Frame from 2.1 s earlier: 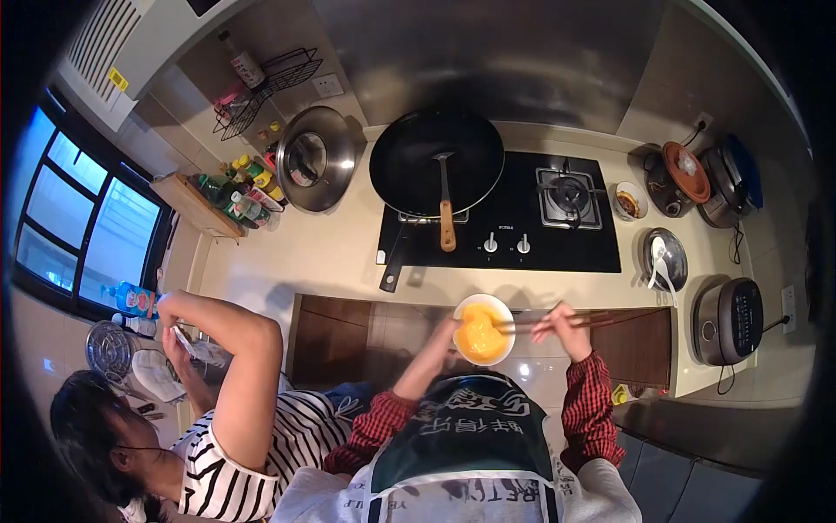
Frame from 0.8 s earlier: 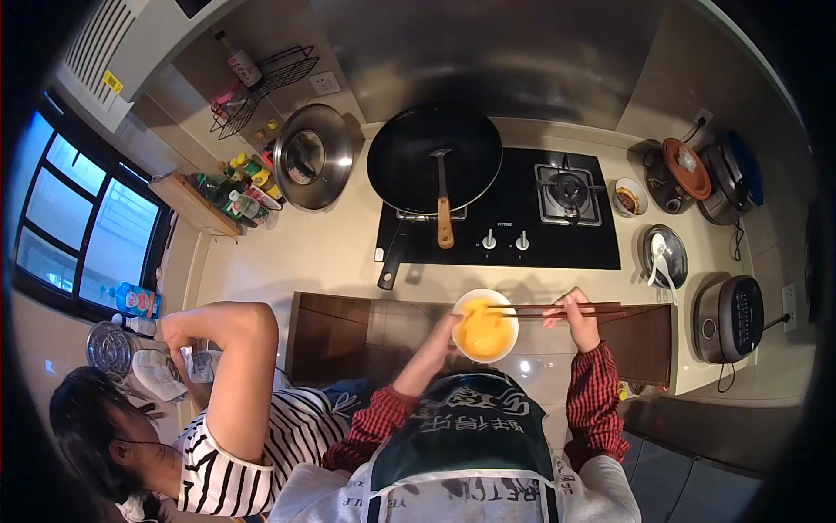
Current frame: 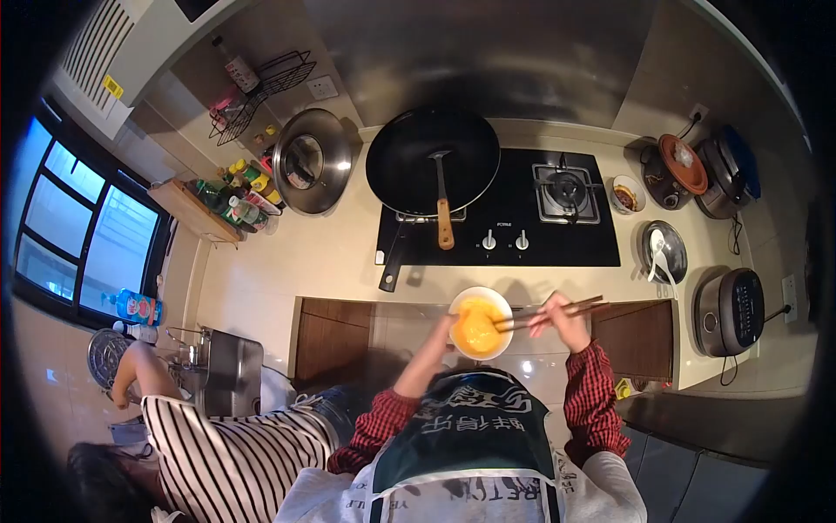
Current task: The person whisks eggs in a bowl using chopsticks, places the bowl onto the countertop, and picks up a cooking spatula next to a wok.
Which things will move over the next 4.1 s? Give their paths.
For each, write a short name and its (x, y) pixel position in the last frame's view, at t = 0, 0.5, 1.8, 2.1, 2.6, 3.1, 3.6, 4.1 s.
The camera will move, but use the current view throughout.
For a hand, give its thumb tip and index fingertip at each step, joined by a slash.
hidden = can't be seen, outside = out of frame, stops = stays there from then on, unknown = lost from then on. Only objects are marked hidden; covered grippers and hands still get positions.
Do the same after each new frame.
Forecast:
white bowl of beaten eggs: (479, 323) (477, 319) (482, 311) (483, 309) (483, 312) (483, 315) (475, 311) (466, 306)
pair of brown wooden chopsticks: (549, 314) (539, 343) (538, 349) (539, 335) (560, 327) (538, 346) (537, 352) (537, 324)
left hand: (451, 316)/(462, 316) (447, 312)/(461, 312) (450, 305)/(464, 301) (452, 303)/(464, 296) (450, 308)/(460, 300) (451, 312)/(460, 305) (445, 305)/(457, 291) (432, 300)/(448, 296)
right hand: (551, 303)/(545, 312) (539, 342)/(536, 344) (548, 354)/(544, 347) (556, 344)/(549, 340) (558, 333)/(553, 326) (546, 355)/(540, 349) (549, 349)/(545, 344) (538, 330)/(533, 324)

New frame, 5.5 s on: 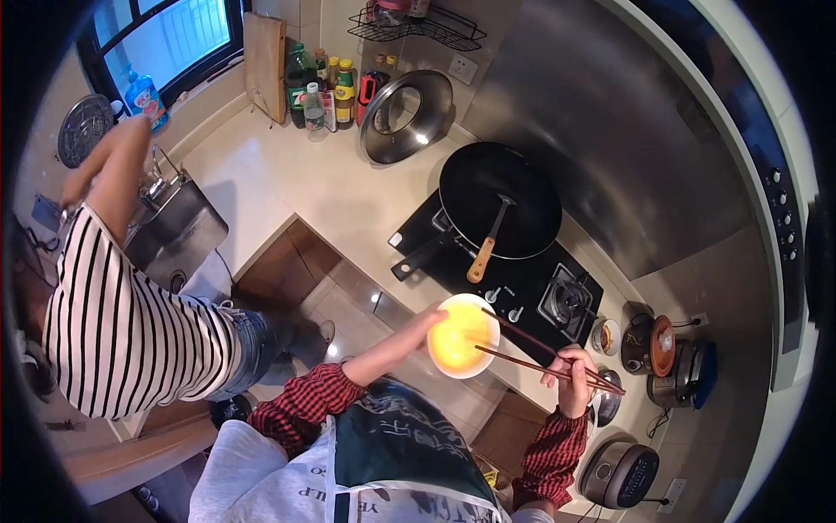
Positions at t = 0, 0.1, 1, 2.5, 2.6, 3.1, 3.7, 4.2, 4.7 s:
pair of brown wooden chopsticks: (549, 361) (549, 360) (534, 346) (528, 368) (531, 363) (523, 369) (520, 370) (523, 366) (522, 379)
left hand: (446, 313)/(454, 309) (445, 310)/(454, 308) (430, 313)/(441, 314) (439, 327)/(441, 319) (437, 328)/(441, 323) (437, 327)/(443, 326) (432, 323)/(438, 322) (446, 319)/(447, 320) (441, 321)/(442, 314)
right hand: (582, 361)/(564, 359) (573, 357)/(559, 355) (564, 340)/(550, 342) (534, 361)/(527, 364) (543, 356)/(534, 359) (530, 360)/(520, 366) (530, 357)/(521, 362) (530, 356)/(521, 362) (528, 369)/(519, 375)

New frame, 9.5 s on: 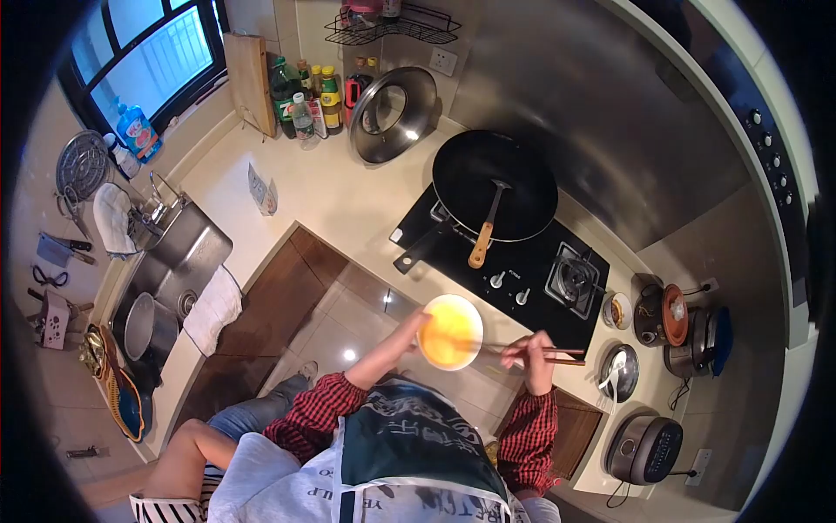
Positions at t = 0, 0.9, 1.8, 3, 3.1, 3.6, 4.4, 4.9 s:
left hand: (426, 315)/(434, 316) (427, 312)/(435, 314) (431, 311)/(437, 310) (435, 315)/(442, 317) (437, 317)/(445, 319) (438, 317)/(445, 319) (449, 320)/(451, 320) (450, 320)/(450, 320)
right hand: (533, 340)/(522, 345) (519, 351)/(512, 356) (529, 346)/(521, 350) (538, 347)/(528, 353) (533, 345)/(523, 351) (533, 342)/(524, 347) (540, 349)/(530, 353) (544, 352)/(532, 354)

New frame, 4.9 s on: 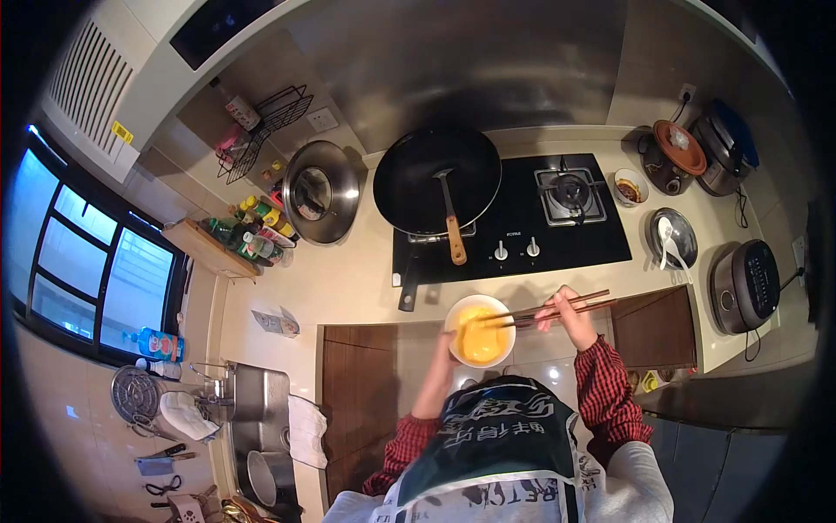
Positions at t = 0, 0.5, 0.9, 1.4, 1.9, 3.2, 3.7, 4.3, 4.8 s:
pair of brown wooden chopsticks: (545, 311) (552, 324) (552, 324) (552, 314) (552, 312) (556, 315) (557, 303) (558, 308) (564, 321)
right hand: (558, 296)/(550, 305) (560, 305)/(553, 314) (559, 305)/(553, 313) (557, 305)/(551, 314) (557, 303)/(552, 312) (549, 305)/(544, 317) (560, 298)/(555, 309) (556, 298)/(551, 310) (563, 310)/(561, 318)

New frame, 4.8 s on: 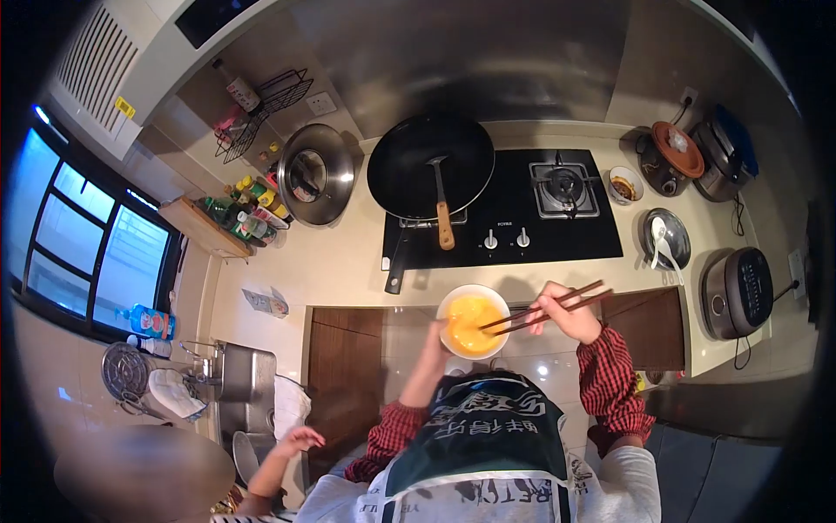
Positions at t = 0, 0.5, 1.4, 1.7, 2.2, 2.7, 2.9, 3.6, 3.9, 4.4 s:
white bowl of beaten eggs: (473, 322) (477, 317) (477, 313) (459, 311) (376, 271) (334, 257) (337, 263) (330, 267) stops
pair of brown wooden chopsticks: (546, 309) (565, 286) (564, 268) (540, 253) (428, 210) (357, 210) (339, 231) (328, 261) stops
left hand: (444, 319)/(458, 314) (443, 317)/(460, 310) (446, 320)/(460, 309) (428, 321)/(442, 307) (354, 289)/(366, 273) (321, 272)/(328, 260) (326, 276)/(333, 266) (320, 276)/(325, 271) (314, 289)/(321, 291) (336, 314)/(344, 309)
right hand: (546, 297)/(544, 306) (572, 270)/(575, 277) (563, 252)/(571, 258) (545, 231)/(551, 239) (435, 186)/(442, 195) (360, 200)/(360, 208) (339, 233)/(338, 232) (335, 265)/(331, 262) stops

